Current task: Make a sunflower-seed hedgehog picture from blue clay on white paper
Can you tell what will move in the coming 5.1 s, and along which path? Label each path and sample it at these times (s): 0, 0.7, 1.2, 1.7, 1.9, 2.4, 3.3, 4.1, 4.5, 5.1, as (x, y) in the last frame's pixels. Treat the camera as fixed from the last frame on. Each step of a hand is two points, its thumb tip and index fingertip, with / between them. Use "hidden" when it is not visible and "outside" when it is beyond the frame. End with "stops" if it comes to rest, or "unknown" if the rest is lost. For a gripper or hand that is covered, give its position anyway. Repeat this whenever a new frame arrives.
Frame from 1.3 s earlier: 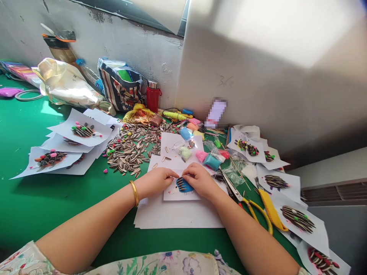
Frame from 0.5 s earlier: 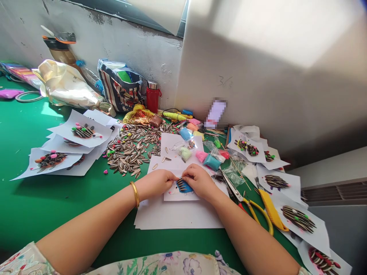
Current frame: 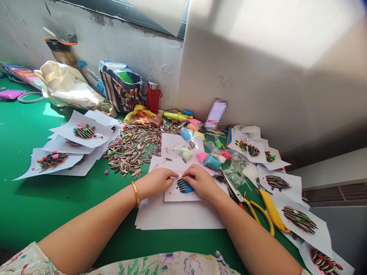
handful of sunflower seeds: hidden (168, 172) (163, 170) (164, 171) (165, 171) (170, 186) (169, 181) hidden hidden hidden
left hand: (172, 179)/(179, 178) (169, 172)/(174, 170) (171, 160)/(175, 162) (171, 165)/(172, 163) (173, 166)/(174, 164) (182, 174)/(188, 172) (175, 169)/(180, 164) (170, 173)/(178, 174) stops
right hand: (185, 177)/(181, 178) (194, 170)/(187, 168) (194, 172)/(189, 170) (193, 171)/(188, 169) (192, 168)/(186, 166) (179, 178)/(178, 180) (185, 173)/(184, 174) stops

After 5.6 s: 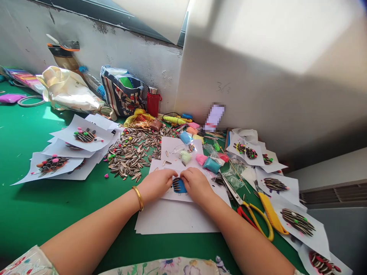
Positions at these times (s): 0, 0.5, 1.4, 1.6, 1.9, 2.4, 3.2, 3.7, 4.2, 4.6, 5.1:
handful of sunflower seeds: hidden hidden (171, 188) (168, 180) (166, 176) (166, 175) (167, 176) (166, 176) (173, 191) stops
striped sunflower seed: hidden hidden hidden (186, 171) (183, 179) (182, 180) (180, 181) hidden hidden hidden hidden
left hand: (171, 177)/(179, 177) (172, 171)/(177, 170) (180, 172)/(182, 183) (175, 166)/(180, 172) (172, 164)/(176, 167) (173, 164)/(175, 167) (174, 165)/(176, 168) (172, 162)/(177, 167) (183, 175)/(180, 187) (182, 176)/(179, 188) (184, 176)/(182, 186)
right hand: (184, 177)/(180, 179) (185, 176)/(180, 176) (179, 184)/(176, 187) (188, 174)/(185, 175) (187, 181)/(185, 179) (187, 181)/(184, 181) (185, 179)/(182, 181) (184, 180)/(180, 179) (179, 188)/(175, 187) (180, 187)/(176, 187) (187, 181)/(184, 180)

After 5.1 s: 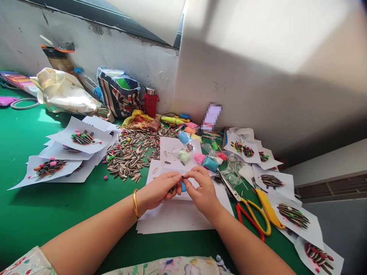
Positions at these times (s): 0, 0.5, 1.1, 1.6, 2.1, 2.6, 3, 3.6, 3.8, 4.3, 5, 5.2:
handful of sunflower seeds: (173, 189) hidden hidden hidden hidden hidden hidden hidden hidden (167, 178) hidden hidden
left hand: (183, 175)/(182, 185) (184, 175)/(177, 183) (182, 175)/(177, 182) (180, 169)/(176, 176) (184, 180)/(183, 186) (183, 179)/(185, 184) (177, 171)/(176, 174) (177, 171)/(176, 175) (177, 171)/(177, 175) (171, 162)/(178, 172) (184, 176)/(181, 185) (184, 176)/(180, 183)
right hand: (187, 180)/(183, 179) (186, 183)/(185, 180) (186, 184)/(188, 190) (193, 174)/(192, 162) (187, 181)/(188, 183) (189, 178)/(189, 181) (188, 181)/(186, 183) (184, 180)/(183, 183) stops

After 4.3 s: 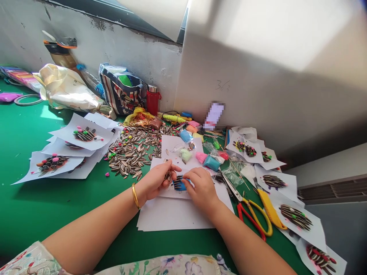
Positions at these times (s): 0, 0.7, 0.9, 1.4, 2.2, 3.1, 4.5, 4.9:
left hand: (173, 160)/(180, 170) (185, 174)/(182, 183) (185, 175)/(181, 182) (180, 166)/(177, 171) (179, 167)/(176, 170) (173, 160)/(181, 172) (176, 165)/(178, 171) (176, 165)/(178, 171)
right hand: (184, 179)/(183, 180) (188, 178)/(184, 179) (186, 180)/(183, 179) (192, 178)/(190, 181) (185, 181)/(185, 183) (186, 180)/(183, 178) (192, 181)/(190, 184) (187, 183)/(185, 186)

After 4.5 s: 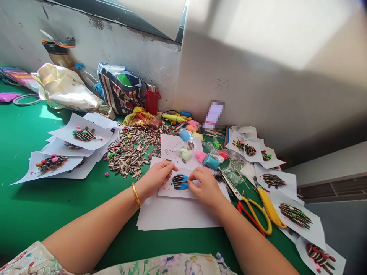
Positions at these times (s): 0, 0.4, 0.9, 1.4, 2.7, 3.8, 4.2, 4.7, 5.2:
left hand: (176, 164)/(177, 171) (176, 164)/(177, 171) (177, 164)/(177, 170) (172, 159)/(181, 171) (183, 173)/(179, 175) (174, 175)/(182, 172) stops
right hand: (191, 181)/(190, 183) (186, 183)/(185, 185) (185, 183)/(183, 185) (187, 180)/(184, 181) (189, 177)/(188, 178) (190, 175)/(188, 177) (190, 175)/(188, 177) (189, 175)/(187, 177) (188, 175)/(184, 176)

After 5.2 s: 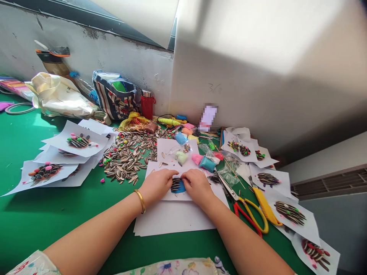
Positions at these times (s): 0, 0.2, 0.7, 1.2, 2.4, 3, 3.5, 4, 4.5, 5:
handful of sunflower seeds: hidden hidden (158, 177) (165, 184) (157, 176) (156, 181) (166, 186) (165, 186) (157, 178) (159, 176)
striped sunflower seed: hidden hidden hidden hidden hidden hidden (171, 186) (173, 197) (187, 181) (184, 183)
pale sunflower seed: hidden hidden hidden hidden hidden hidden (168, 192) (168, 194) (178, 208) (178, 208)
left hand: (171, 177)/(179, 174) (171, 177)/(178, 173) (164, 164)/(169, 163) (163, 163)/(177, 167) (162, 162)/(165, 167) (162, 163)/(165, 166) (162, 165)/(174, 168) (162, 164)/(173, 168) (159, 160)/(166, 166) (162, 160)/(167, 168)
right hand: (185, 179)/(181, 179) (184, 178)/(180, 179) (188, 175)/(182, 174) (175, 183)/(170, 177) (187, 179)/(185, 181) (187, 179)/(187, 181) (176, 189)/(172, 184) (177, 199)/(172, 200) (191, 183)/(186, 182) (190, 185)/(185, 185)

